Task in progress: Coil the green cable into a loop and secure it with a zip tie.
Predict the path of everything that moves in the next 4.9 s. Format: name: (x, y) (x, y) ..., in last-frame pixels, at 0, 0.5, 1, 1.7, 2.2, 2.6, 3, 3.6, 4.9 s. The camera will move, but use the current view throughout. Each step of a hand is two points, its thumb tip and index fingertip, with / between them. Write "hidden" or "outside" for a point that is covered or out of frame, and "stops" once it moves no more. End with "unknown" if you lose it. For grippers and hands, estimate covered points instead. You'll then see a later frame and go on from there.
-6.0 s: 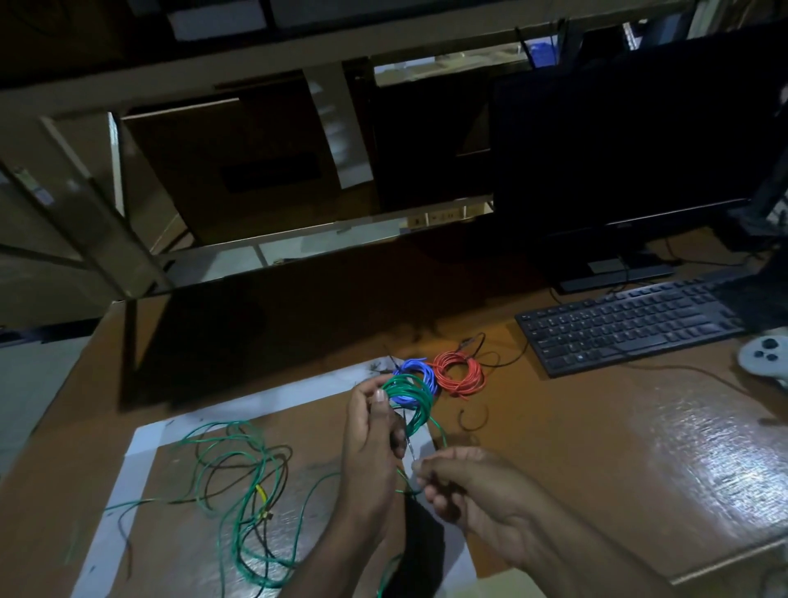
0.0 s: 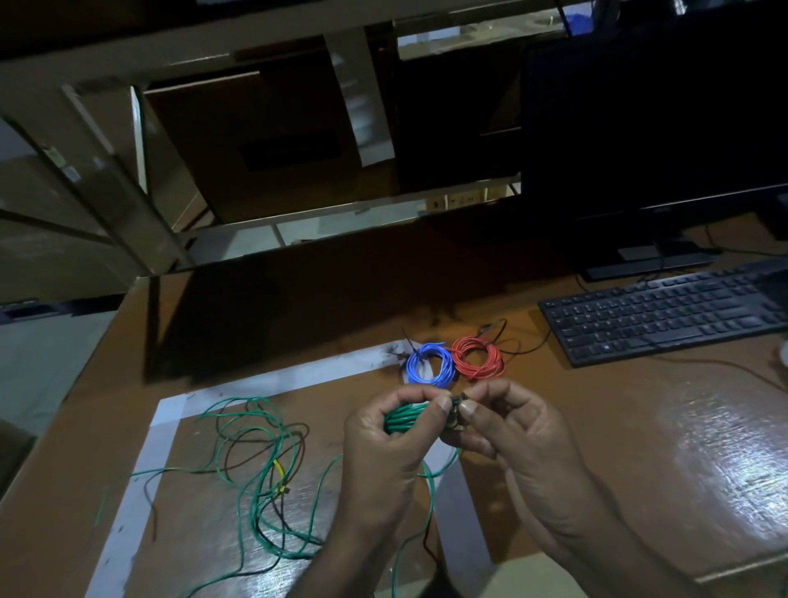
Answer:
black zip tie: (454, 411) (455, 411) (454, 407) (445, 412) (450, 414) (437, 411) (438, 415) (439, 417) (449, 383)
right hand: (457, 405)/(466, 398) (456, 407)/(463, 398) (455, 407)/(460, 401) (447, 406)/(466, 382) (477, 379)/(474, 395) (440, 396)/(440, 387) (440, 394)/(439, 401) (442, 390)/(440, 404) (455, 362)/(456, 361)

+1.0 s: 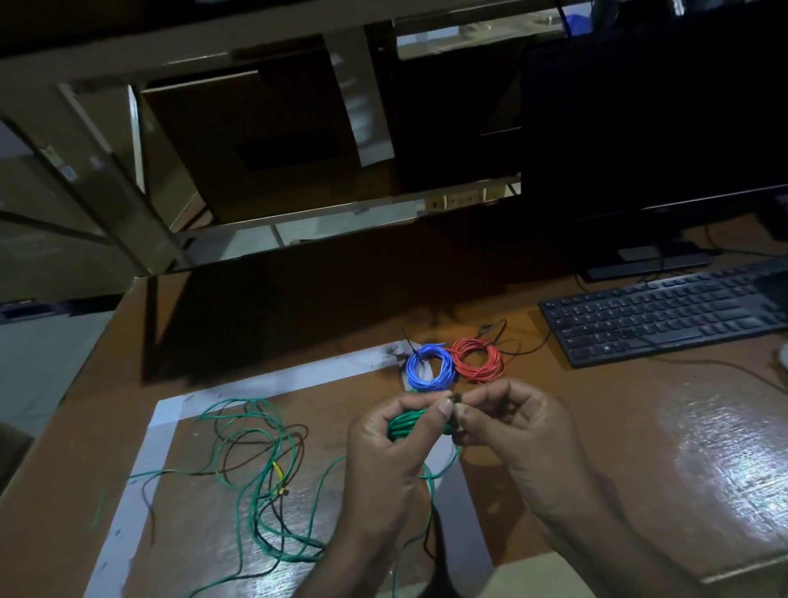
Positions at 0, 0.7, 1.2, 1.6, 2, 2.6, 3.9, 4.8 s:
green cable: (419, 420) (416, 419) (422, 422) (410, 421) (411, 422) (411, 422) (414, 413) (372, 367)
black zip tie: (454, 409) (446, 414) (450, 415) (437, 413) (438, 416) (439, 419) (449, 385) hidden
left hand: (446, 405)/(446, 396) (438, 404)/(442, 401) (438, 405)/(443, 406) (423, 399)/(430, 399) (430, 401)/(439, 399) (439, 408)/(440, 402) (410, 386)/(415, 386) (335, 394)/(337, 385)
right hand: (456, 409)/(460, 402) (448, 408)/(466, 384) (477, 380)/(474, 396) (441, 398)/(441, 389) (441, 395)/(439, 403) (442, 392)/(441, 406) (455, 364)/(456, 362) (384, 359)/(393, 348)

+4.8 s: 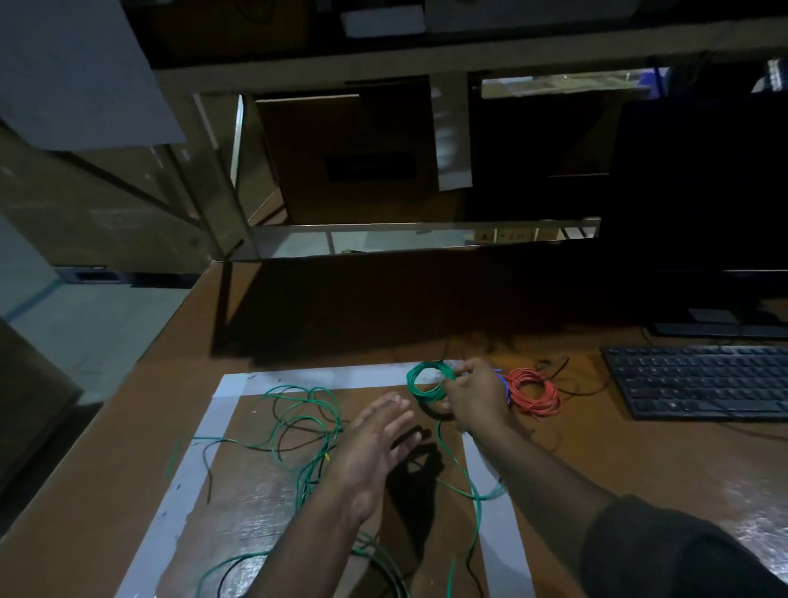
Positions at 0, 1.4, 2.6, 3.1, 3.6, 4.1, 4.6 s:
green cable with yellow tag: (308, 446) (294, 450) (272, 484) (247, 469) (265, 486) (263, 480) (273, 459)
left hand: (403, 397)/(401, 390) (367, 488)/(375, 475) (205, 433)/(233, 419) (190, 393)/(205, 378) (260, 411)/(258, 420) (210, 324)/(234, 302) (248, 335)/(272, 301)
right hand: (444, 374)/(454, 365) (437, 447)/(432, 428) (287, 512)/(291, 456) (285, 358)/(267, 383) (367, 306)/(336, 329) (381, 380)/(365, 397) (339, 403)/(340, 371)

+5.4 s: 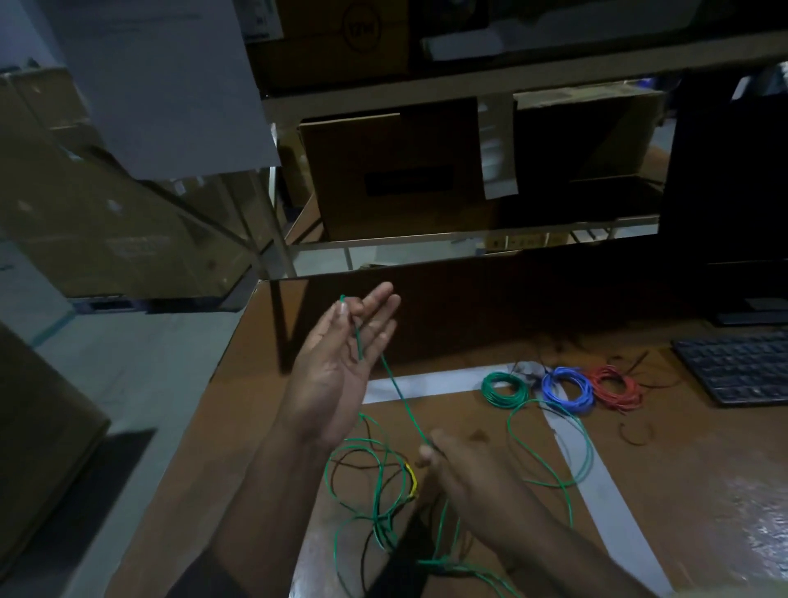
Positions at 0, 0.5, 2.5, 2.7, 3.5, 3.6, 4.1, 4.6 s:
green cable with yellow tag: (392, 456) (405, 466) (385, 447) (372, 451) (379, 405) (366, 398) (365, 388) (375, 377)
left hand: (350, 305)/(371, 310) (408, 357)/(427, 387) (341, 357)/(353, 363) (316, 350)/(335, 352) (375, 367)/(408, 365) (354, 352)/(375, 348) (364, 361)/(389, 369) (365, 350)/(409, 347)
right hand: (421, 443)/(432, 457) (455, 337)/(446, 345) (396, 459)/(404, 473) outside (423, 372)/(426, 395) (416, 415)/(417, 436) (406, 406)/(408, 425) (430, 339)/(435, 367)

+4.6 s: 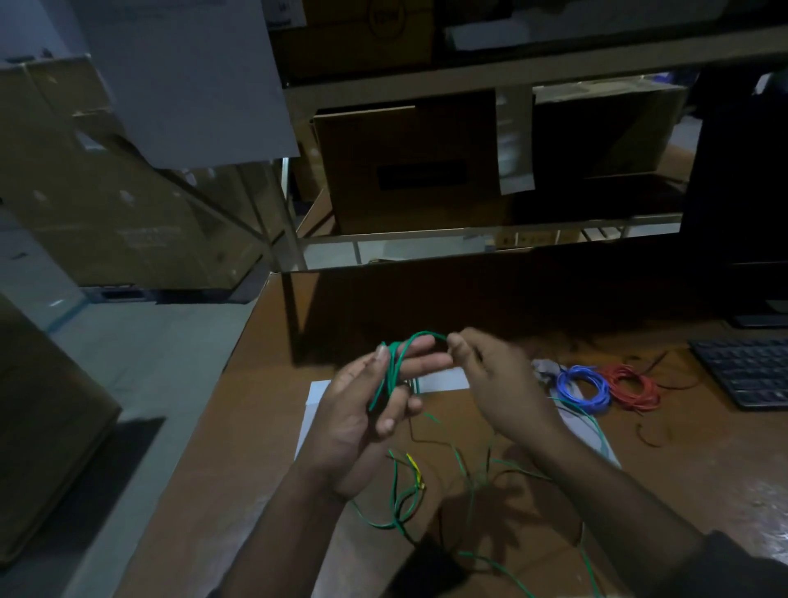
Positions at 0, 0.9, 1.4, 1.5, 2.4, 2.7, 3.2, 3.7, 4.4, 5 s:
green cable with yellow tag: (394, 370) (417, 395) (412, 391) (397, 378) (419, 386) (371, 355) (366, 356) (403, 374) (400, 372) (419, 382)
left hand: (386, 343)/(430, 341) (407, 371)/(442, 378) (404, 367)/(449, 363) (393, 356)/(435, 347) (417, 367)/(457, 372) (359, 326)/(390, 322) (379, 351)/(399, 343) (384, 345)/(432, 348) (411, 366)/(435, 378) (388, 351)/(404, 362)
right hand: (450, 333)/(454, 362) (446, 315)/(447, 328) (434, 323)/(453, 347) (441, 342)/(447, 368) (436, 312)/(444, 328) (433, 358)/(436, 391) (406, 416)/(393, 413) (433, 352)/(428, 380) (440, 371)/(439, 387) (444, 355)/(448, 397)

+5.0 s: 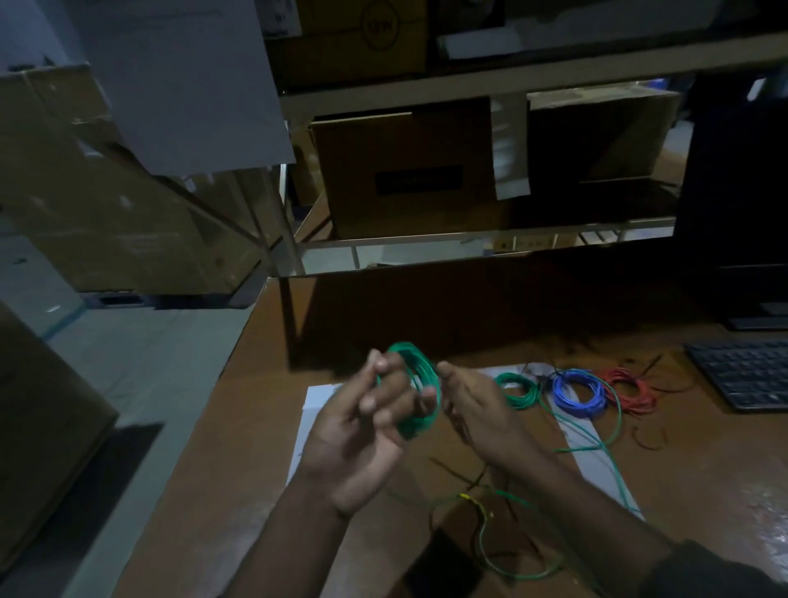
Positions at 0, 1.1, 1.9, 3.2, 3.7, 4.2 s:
green cable with yellow tag: (414, 386) (433, 411) (342, 347) (434, 396) (405, 380) (400, 371)
left hand: (382, 355)/(397, 367) (415, 380)/(421, 408) (336, 322)/(358, 334) (425, 372)/(456, 405) (370, 342)/(390, 360) (408, 368)/(429, 388)
right hand: (438, 360)/(443, 401) (442, 408)/(448, 417) (420, 454)/(429, 463) (457, 364)/(456, 379) unknown

